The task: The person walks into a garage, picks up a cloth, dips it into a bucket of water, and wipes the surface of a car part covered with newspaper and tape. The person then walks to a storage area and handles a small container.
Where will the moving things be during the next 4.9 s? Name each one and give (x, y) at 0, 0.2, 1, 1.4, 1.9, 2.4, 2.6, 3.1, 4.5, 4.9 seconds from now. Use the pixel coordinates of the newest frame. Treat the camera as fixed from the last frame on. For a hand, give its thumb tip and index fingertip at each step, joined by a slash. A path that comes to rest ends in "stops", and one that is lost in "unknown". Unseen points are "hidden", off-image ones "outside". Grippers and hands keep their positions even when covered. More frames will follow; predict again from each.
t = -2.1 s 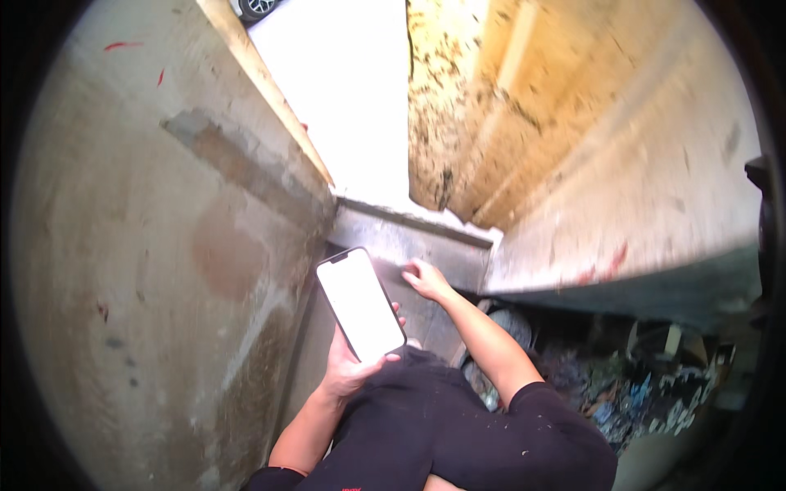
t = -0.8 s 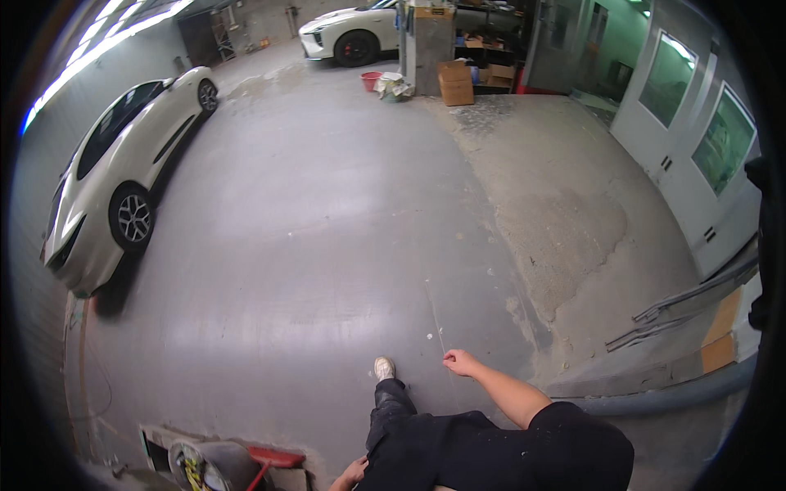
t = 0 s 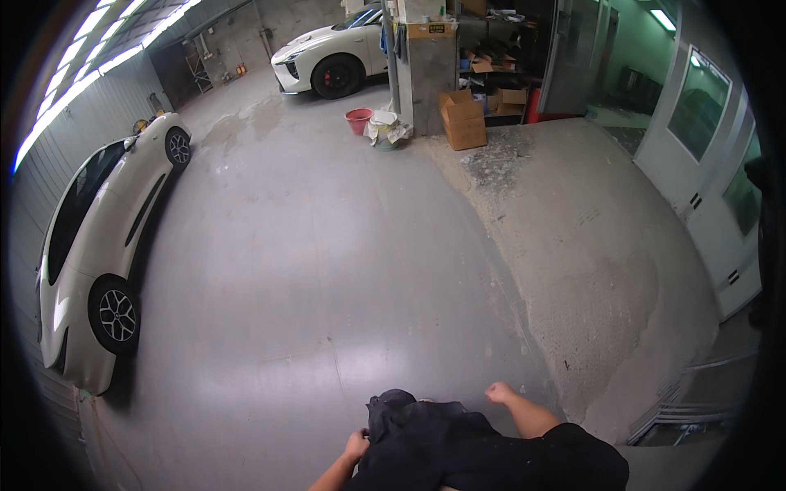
blue and gray microfiber cloth: (399, 39) (399, 39) (399, 39) (399, 39) (399, 39) (399, 39) (399, 39) (399, 39) (370, 85) (356, 106)
left hand: (374, 438)/(371, 433) (372, 384)/(371, 382) (345, 216)/(345, 220) (344, 165)/(343, 167) (326, 139)/(325, 142) (315, 115)/(315, 117) (312, 111)/(312, 113) (314, 110)/(312, 112) (314, 96)/(314, 97) (308, 100)/(308, 100)
right hand: (483, 393)/(486, 395) (459, 311)/(459, 312) (428, 215)/(430, 220) (395, 140)/(398, 143) (409, 145)/(419, 147) (398, 65)/(409, 65) (410, 54)/(416, 58) (407, 45)/(408, 48) (371, 76)/(374, 76) (356, 99)/(358, 101)

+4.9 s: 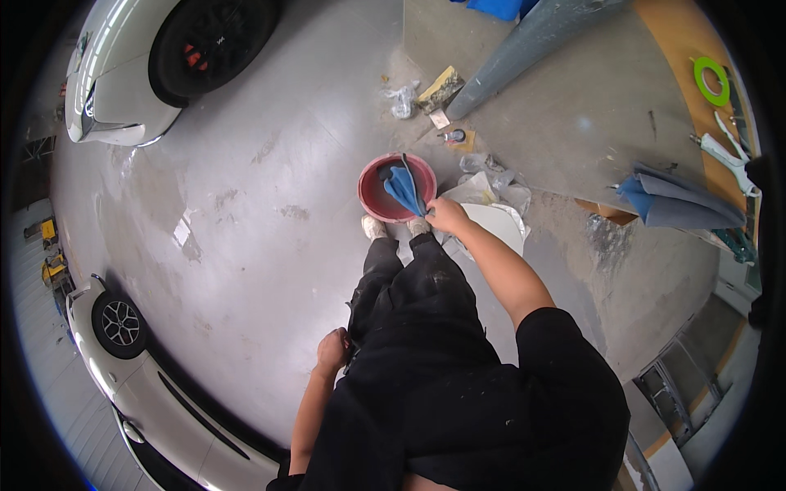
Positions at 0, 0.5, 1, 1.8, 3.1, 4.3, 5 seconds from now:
blue and gray microfiber cloth: (403, 188) (395, 187) (395, 187) (392, 182) (395, 189) (394, 193) (378, 184)
left hand: (344, 341)/(345, 341) (357, 307)/(357, 304) (380, 293)/(375, 289) (378, 288)/(375, 285) (383, 285)/(380, 283) (387, 281)/(382, 279) (387, 266)/(383, 265)
right hand: (427, 216)/(429, 208) (426, 245)/(429, 231) (401, 204)/(397, 199) (403, 202)/(401, 191) (403, 207)/(402, 200) (412, 202)/(412, 193) (389, 214)/(392, 212)

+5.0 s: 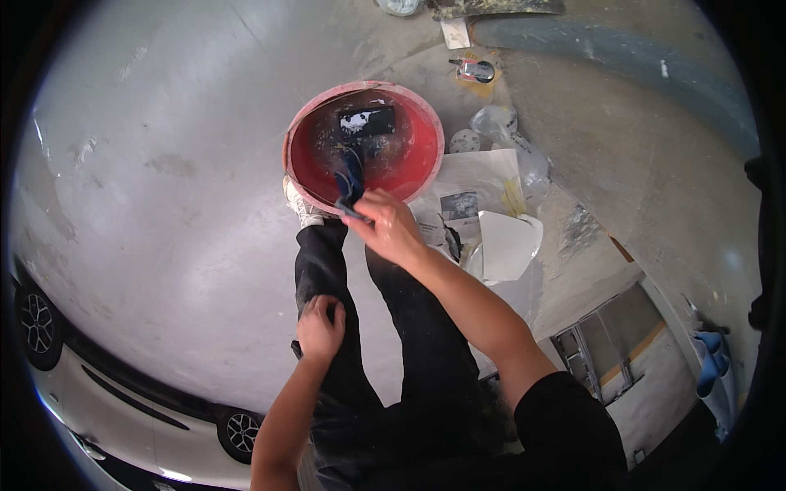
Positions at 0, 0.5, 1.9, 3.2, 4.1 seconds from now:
blue and gray microfiber cloth: (350, 182) (385, 254) (350, 167) (397, 277) outside
left hand: (342, 304)/(333, 300) (353, 248)/(355, 233) (344, 224)/(352, 220) (345, 308)/(424, 301) outside/(560, 483)
right hand: (351, 217)/(358, 213) (459, 296)/(443, 289) (356, 179)/(361, 176) (393, 202)/(406, 133) outside

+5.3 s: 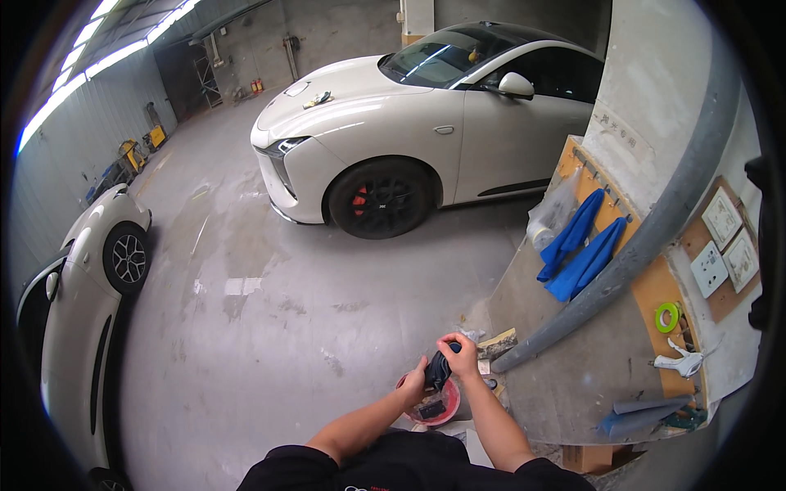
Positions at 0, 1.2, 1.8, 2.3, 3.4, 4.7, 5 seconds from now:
blue and gray microfiber cloth: (438, 367) (445, 371) (419, 365) (381, 486) outside hidden hidden
left hand: (428, 357)/(443, 370) (449, 403)/(449, 400) (412, 400)/(416, 398) (378, 484)/outside unknown
right hand: (439, 343)/(443, 341) (424, 359)/(421, 363) (409, 343)/(410, 346) (414, 475)/(406, 471) unknown

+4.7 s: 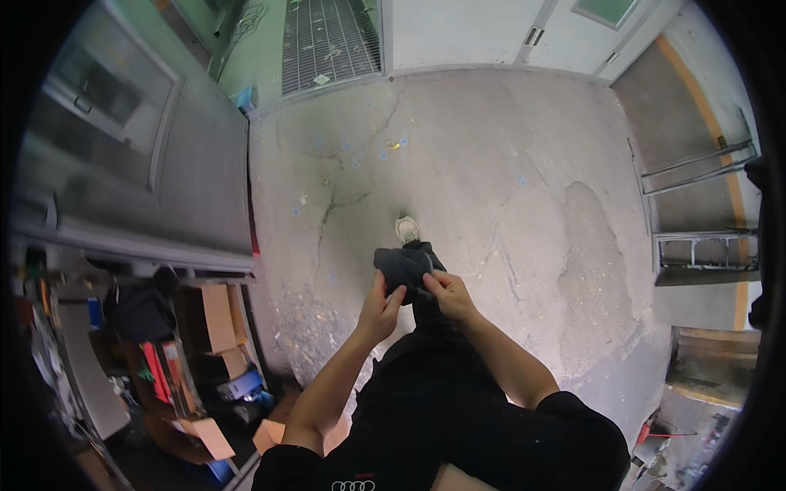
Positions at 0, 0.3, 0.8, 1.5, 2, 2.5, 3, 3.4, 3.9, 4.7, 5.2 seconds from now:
blue and gray microfiber cloth: (404, 268) (367, 125) (314, 8) outside outside outside outside outside outside outside outside
left hand: (400, 289)/(395, 266) (327, 153)/(316, 129) (285, 16)/(280, 14) outside outside outside outside outside outside stops
right hand: (424, 274)/(422, 285) (407, 107)/(400, 111) outside outside outside outside outside outside outside outside outside

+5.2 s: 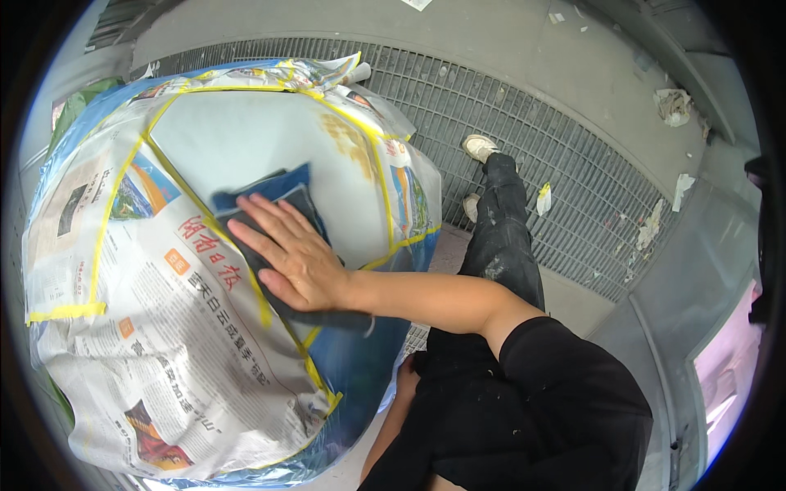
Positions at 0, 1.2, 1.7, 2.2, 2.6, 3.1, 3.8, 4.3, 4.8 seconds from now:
blue and gray microfiber cloth: (285, 239) (325, 177) (204, 140) (228, 116) (329, 121) (384, 153) (412, 162) outside outside
left hand: (426, 364)/(425, 354) (468, 317)/(472, 311) (469, 287)/(472, 284) (463, 281)/(468, 278) (464, 280)/(469, 280) (465, 299)/(468, 296) (462, 210)/(457, 210) (238, 60)/(260, 42) outside
right hand: (277, 265)/(260, 214) (308, 192)/(291, 158) (188, 180)/(170, 158) (198, 127)/(198, 105) (299, 110)/(306, 101) (353, 131)/(358, 128) (388, 194)/(388, 178) outside outside

